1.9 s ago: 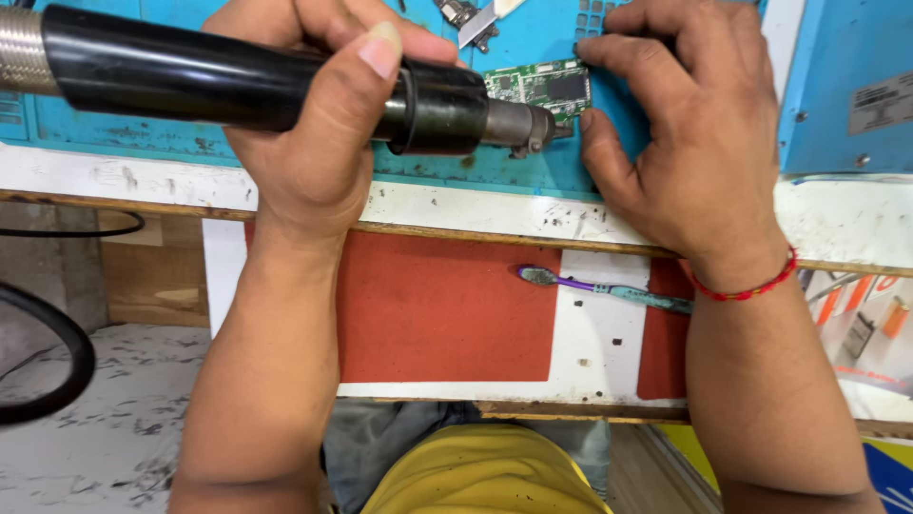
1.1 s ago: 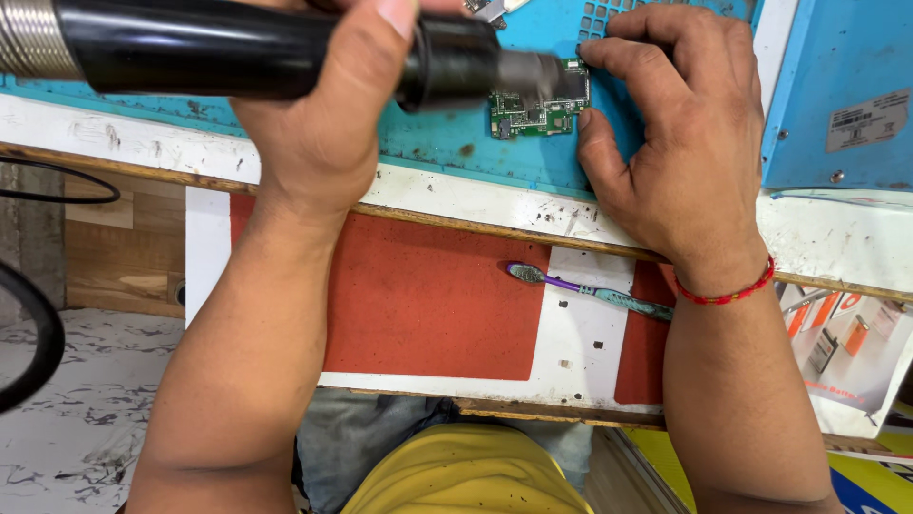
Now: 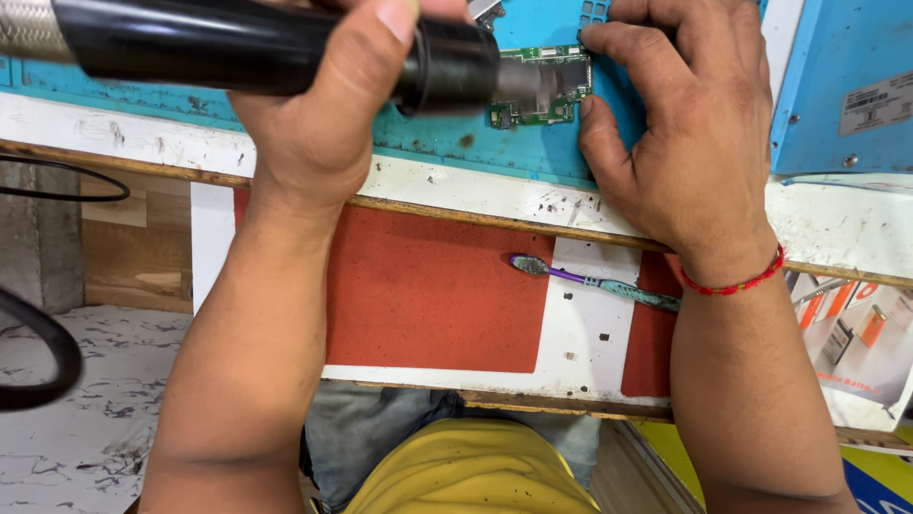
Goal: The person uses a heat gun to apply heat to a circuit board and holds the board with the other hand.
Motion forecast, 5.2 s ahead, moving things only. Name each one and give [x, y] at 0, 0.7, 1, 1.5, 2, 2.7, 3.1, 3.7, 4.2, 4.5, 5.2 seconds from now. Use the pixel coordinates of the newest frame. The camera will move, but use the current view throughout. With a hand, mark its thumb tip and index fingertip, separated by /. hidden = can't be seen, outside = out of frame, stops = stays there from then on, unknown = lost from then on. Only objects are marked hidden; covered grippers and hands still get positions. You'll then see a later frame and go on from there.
black heat gun: [290, 53] [286, 34] [280, 38] [281, 46] [289, 45] [279, 35] [272, 38] [293, 67] [285, 60] [283, 39] [289, 39]
left hand: [384, 10]/[371, 31] outside/[361, 10] [369, 0]/[353, 5] [381, 4]/[375, 7] outside/[370, 19] outside [365, 4]/[359, 13] [329, 14]/[311, 67] [366, 22]/[344, 12] [366, 2]/[355, 19] outside
right hand: [617, 120]/[611, 64] [618, 118]/[611, 64] [617, 117]/[609, 62] [620, 119]/[613, 64] [622, 119]/[614, 62] [619, 124]/[610, 60] [623, 118]/[616, 66] [628, 130]/[630, 96] [627, 124]/[620, 71] stops

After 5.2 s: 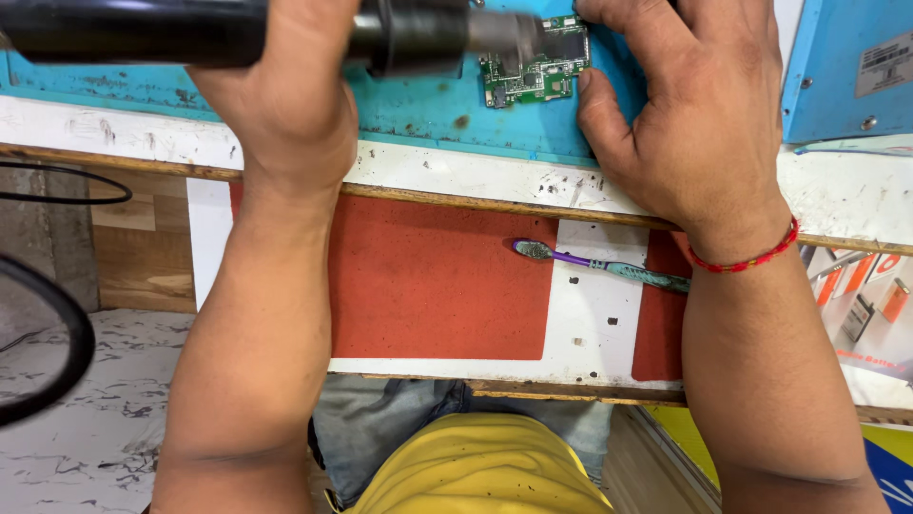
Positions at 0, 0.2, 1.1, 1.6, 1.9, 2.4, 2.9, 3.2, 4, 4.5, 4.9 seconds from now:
black heat gun: [264, 29] [271, 39] [255, 29] [249, 27] [257, 27] [253, 20] [270, 24] [278, 37] [272, 33] [268, 43] [271, 49]
left hand: outside [345, 2]/[327, 15] outside outside outside outside outside outside/[329, 6] outside [350, 4]/[345, 8] [368, 5]/[353, 32]

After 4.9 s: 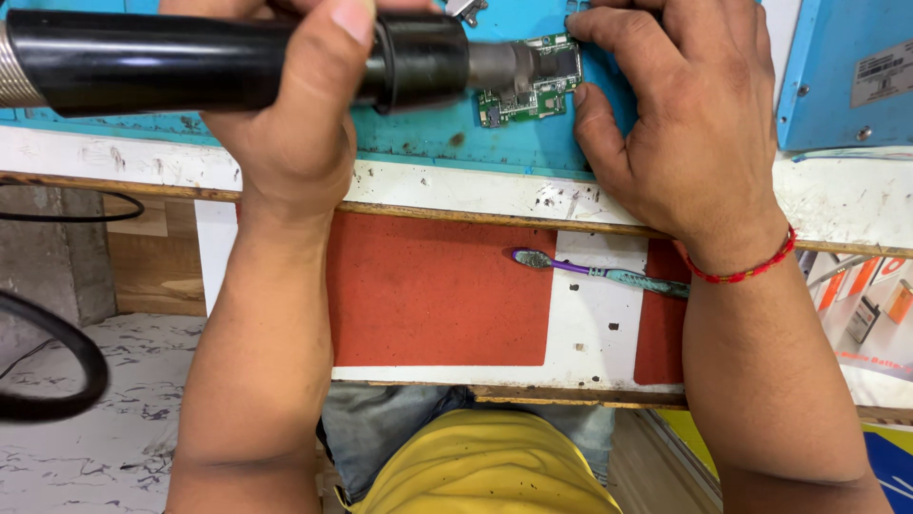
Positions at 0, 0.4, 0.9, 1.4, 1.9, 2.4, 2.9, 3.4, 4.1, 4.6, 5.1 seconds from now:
black heat gun: [268, 66] [267, 75] [280, 62] [270, 54] [274, 61] [257, 47] [262, 52] [242, 49] [262, 46] [257, 56] [272, 72]
left hand: [362, 21]/[349, 47] [351, 25]/[345, 43] [365, 16]/[366, 35] [351, 10]/[350, 15] [359, 7]/[357, 25] outside outside/[348, 8] outside [337, 7]/[328, 23] [329, 5]/[329, 24] [359, 20]/[354, 41]

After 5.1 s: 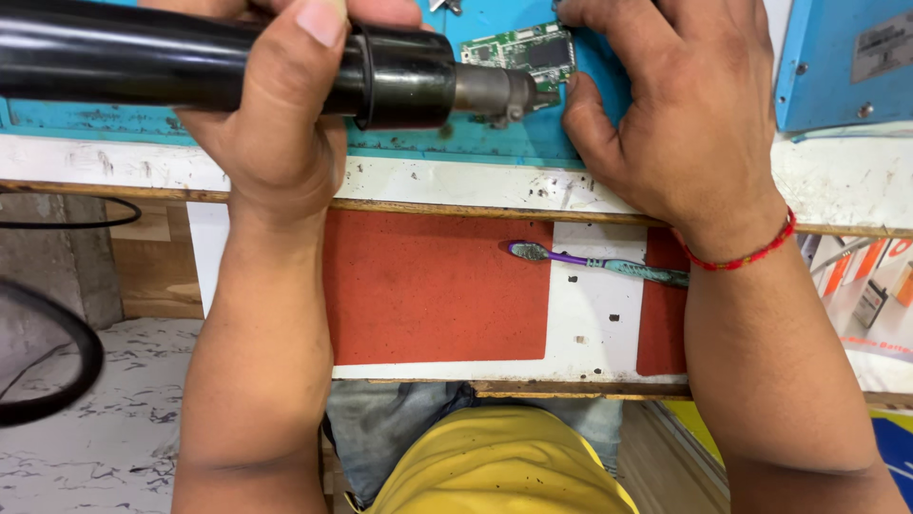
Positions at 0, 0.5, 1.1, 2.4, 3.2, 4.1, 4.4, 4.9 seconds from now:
small green circuit board: [519, 64] [517, 62] [526, 73] [521, 80] [524, 72] [526, 113] stops
left hand: [329, 9]/[328, 32] [318, 13]/[335, 35] outside/[351, 33] [320, 0]/[330, 20] [326, 17]/[332, 52] [326, 12]/[340, 60] [317, 9]/[330, 31] outside/[327, 34]
right hand: [615, 97]/[595, 45] [613, 92]/[595, 38] [605, 86]/[585, 28] [612, 100]/[591, 43] [614, 105]/[593, 48] [591, 126]/[585, 74] [591, 129]/[579, 77] [602, 123]/[590, 75]

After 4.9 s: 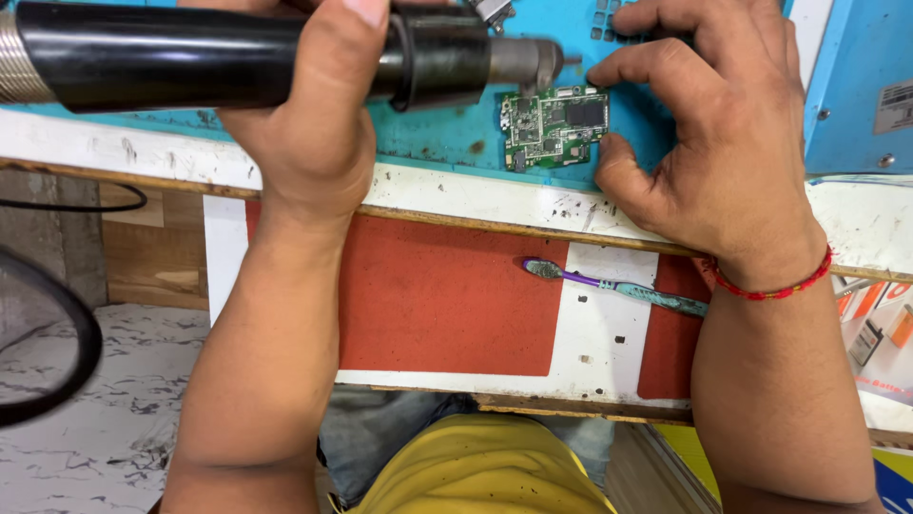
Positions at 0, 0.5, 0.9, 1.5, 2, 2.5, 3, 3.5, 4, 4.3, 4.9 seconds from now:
black heat gun: [282, 63] [282, 55] [285, 62] [284, 65] [298, 67] [284, 54] [311, 66] [303, 71] [305, 80] [300, 66] [316, 77]
left hand: outside/[375, 35] [368, 14]/[386, 19] [385, 21]/[390, 40] [356, 1]/[360, 27] [385, 21]/[399, 41] outside/[390, 20] [406, 23]/[413, 42] [379, 17]/[374, 42] [392, 37]/[381, 58] [402, 16]/[394, 55] [409, 24]/[393, 57]
right hand: [629, 140]/[624, 94] [637, 135]/[636, 85] [645, 140]/[641, 100] [645, 140]/[637, 96] [649, 142]/[639, 95] [651, 140]/[640, 95] [654, 137]/[640, 90] [644, 142]/[637, 96] [637, 134]/[638, 93] stops

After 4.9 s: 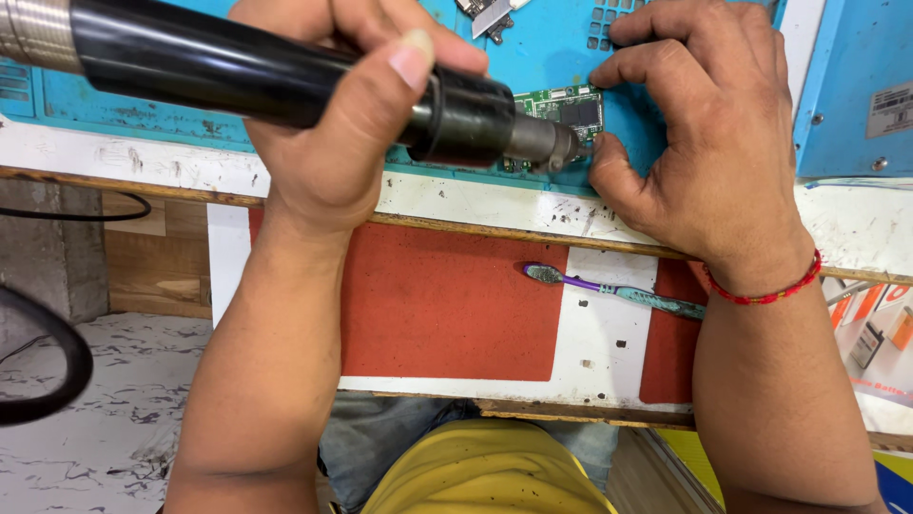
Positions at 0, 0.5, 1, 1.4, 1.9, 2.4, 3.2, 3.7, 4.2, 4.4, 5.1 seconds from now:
black heat gun: [317, 87] [302, 76] [288, 55] [304, 77] [306, 75] [306, 82] [294, 66] [287, 51] [271, 47] [292, 57] [298, 69]
left hand: [407, 36]/[391, 67] [383, 29]/[386, 46] [365, 3]/[369, 40] [378, 17]/[384, 45] [376, 33]/[377, 50] [375, 33]/[389, 59] [381, 5]/[373, 45] [388, 0]/[371, 27] outside/[360, 26] [383, 1]/[370, 40] [393, 16]/[379, 55]
right hand: [625, 137]/[627, 99] [639, 142]/[629, 98] [642, 145]/[631, 100] [642, 144]/[637, 98] [642, 144]/[634, 100] [639, 139]/[636, 99] [628, 139]/[630, 89] [618, 135]/[620, 86] stops

